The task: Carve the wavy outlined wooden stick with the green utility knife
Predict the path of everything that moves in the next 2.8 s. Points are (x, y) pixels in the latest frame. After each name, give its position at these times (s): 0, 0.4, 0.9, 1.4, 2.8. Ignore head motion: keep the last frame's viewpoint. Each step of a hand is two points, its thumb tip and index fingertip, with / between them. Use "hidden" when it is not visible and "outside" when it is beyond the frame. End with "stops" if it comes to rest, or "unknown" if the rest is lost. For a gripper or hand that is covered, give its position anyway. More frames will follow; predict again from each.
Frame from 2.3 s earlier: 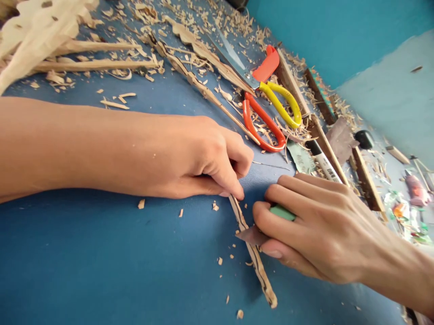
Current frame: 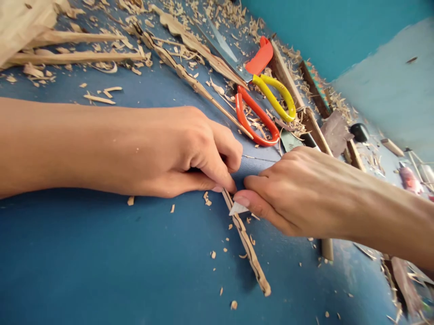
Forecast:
green and black utility knife: (268, 191) (286, 180) (277, 197) (273, 202) (268, 195)
left hand: (230, 179)/(230, 206) (229, 179)/(236, 200) (228, 179)/(226, 204) (233, 179)/(220, 204) (231, 179)/(230, 200)
right hand: (235, 192)/(273, 205) (270, 197)/(284, 198) (252, 226)/(263, 216) (244, 238)/(257, 209) (231, 197)/(276, 201)

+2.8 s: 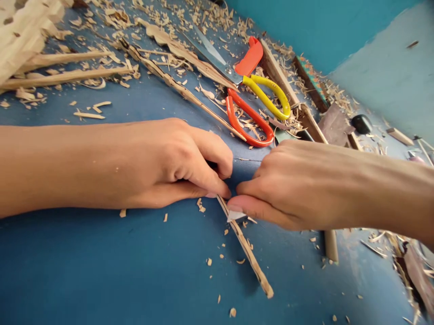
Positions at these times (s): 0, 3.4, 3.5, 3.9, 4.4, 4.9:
wavy outlined wooden stick: (239, 234) (248, 227) (222, 261) (228, 253) stops
green and black utility knife: (264, 199) hidden hidden (267, 209) (266, 212) (266, 228)
left hand: (223, 186)/(226, 206) (228, 219)/(216, 221) (208, 218)/(206, 230) (207, 208)/(208, 228) (219, 218)/(208, 237) (211, 214)/(204, 231)

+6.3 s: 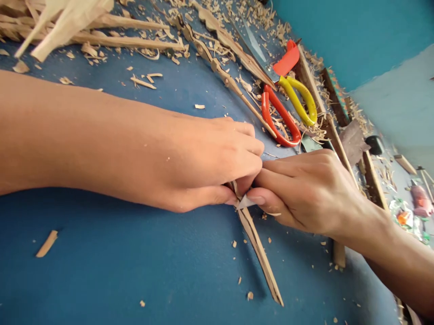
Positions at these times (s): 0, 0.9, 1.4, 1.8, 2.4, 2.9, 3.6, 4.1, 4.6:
green and black utility knife: (278, 190) (305, 190) (298, 205) (286, 214) (316, 208) (283, 195) (276, 190) (336, 189) (291, 203)
left hand: (234, 196)/(221, 207) (237, 190)/(229, 202) (236, 191)/(225, 199) (238, 192)/(229, 200) (235, 190)/(229, 201) (262, 203)/(241, 189) (234, 189)/(218, 202) (239, 189)/(227, 203) (253, 191)/(225, 202)
right hand: (250, 196)/(254, 193) (285, 203)/(277, 191) (265, 209)/(261, 214) (266, 217)/(257, 217) (299, 213)/(288, 210) (255, 198)/(278, 203) (250, 197)/(257, 194) (300, 211)/(289, 192) (261, 247)/(263, 214)

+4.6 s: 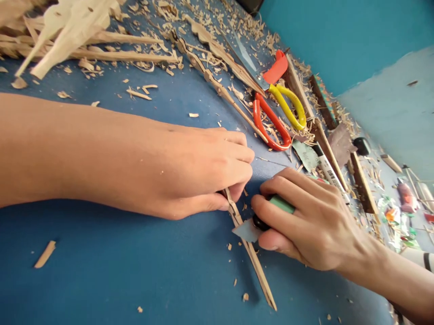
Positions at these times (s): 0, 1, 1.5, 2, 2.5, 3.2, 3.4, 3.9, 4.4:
green and black utility knife: (282, 206) (286, 208) (280, 209) (288, 210) (284, 210) (284, 210) (282, 210) (280, 211) (299, 211)
left hand: (245, 195)/(220, 207) (241, 204)/(223, 199) (236, 196)/(220, 204) (234, 196)/(222, 202) (232, 197)/(220, 204) (233, 195)/(220, 204) (234, 197)/(221, 203) (229, 207)/(221, 204) (235, 198)/(224, 206)
right hand: (254, 249)/(257, 216) (263, 239)/(264, 218) (246, 239)/(257, 217) (264, 249)/(267, 226) (253, 243)/(262, 222) (258, 246)/(264, 225) (254, 245)/(264, 228) (242, 240)/(254, 220) (297, 237)/(285, 218)

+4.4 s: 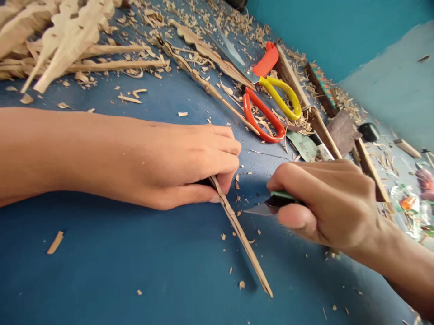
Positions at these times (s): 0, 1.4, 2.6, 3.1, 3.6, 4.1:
green and black utility knife: (286, 199) (259, 187) (273, 200) (271, 204) (272, 201) (288, 190)
left hand: (224, 191)/(216, 199) (225, 189)/(206, 197) (219, 192)/(213, 200) stops
right hand: (275, 221)/(278, 208) (226, 192)/(248, 190) (244, 226)/(254, 214) (238, 235)/(253, 216) (243, 234)/(252, 212) (258, 212)/(274, 203)

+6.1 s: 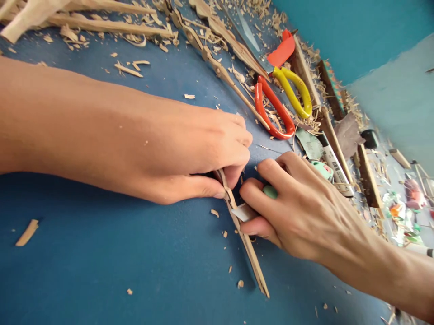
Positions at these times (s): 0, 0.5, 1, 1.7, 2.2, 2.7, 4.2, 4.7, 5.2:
wavy outlined wooden stick: (241, 227) (240, 225) (238, 226) (239, 228) (237, 226) (236, 225) (237, 223) (236, 226) (346, 80)
green and black utility knife: (274, 192) (305, 202) (269, 183) (268, 183) (272, 194) (268, 196) (277, 211) (271, 211) hidden
left hand: (229, 192)/(217, 193) (228, 188)/(217, 194) (237, 178)/(213, 192) (224, 187)/(212, 192) unknown
right hand: (233, 233)/(242, 199) (299, 235)/(284, 205) (239, 182)/(255, 186) (232, 186)/(248, 191) (236, 204)/(268, 203) (230, 202)/(262, 200) (248, 227)/(249, 218) (238, 216)/(239, 213) unknown

